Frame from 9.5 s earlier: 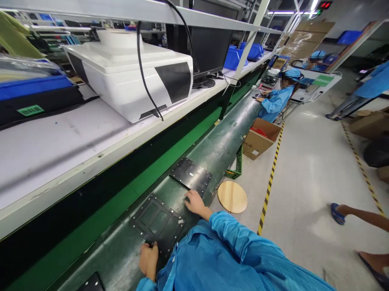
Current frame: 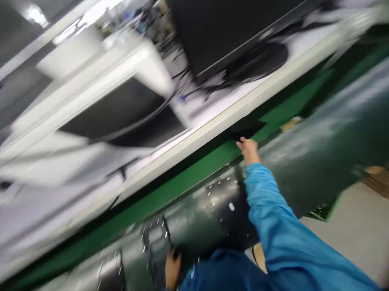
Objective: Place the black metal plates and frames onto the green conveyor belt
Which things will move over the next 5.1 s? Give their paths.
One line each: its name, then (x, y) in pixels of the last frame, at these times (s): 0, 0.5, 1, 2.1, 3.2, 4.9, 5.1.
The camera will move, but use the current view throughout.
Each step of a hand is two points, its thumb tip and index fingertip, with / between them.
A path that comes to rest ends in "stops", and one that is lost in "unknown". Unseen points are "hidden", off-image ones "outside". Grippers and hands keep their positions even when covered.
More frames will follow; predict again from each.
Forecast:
glossy black panel: (235, 156) (145, 270) (134, 278) (139, 267) (149, 254) (147, 247) (153, 247)

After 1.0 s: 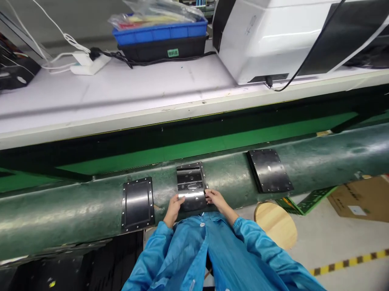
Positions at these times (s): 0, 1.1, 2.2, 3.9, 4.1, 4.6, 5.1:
glossy black panel: (192, 191) (193, 187) (194, 184) (191, 180) (193, 183) stops
left hand: (186, 196)/(186, 194) (187, 191)/(187, 190) (185, 193)/(181, 197) (188, 200)/(181, 194) (186, 201)/(181, 197) (182, 169)/(178, 165) (183, 166)/(180, 164)
right hand: (204, 190)/(206, 195) (204, 182)/(203, 189) (205, 182)/(204, 184) (197, 191)/(203, 195) (206, 196)/(211, 199) (198, 166)/(200, 162) (196, 162)/(200, 162)

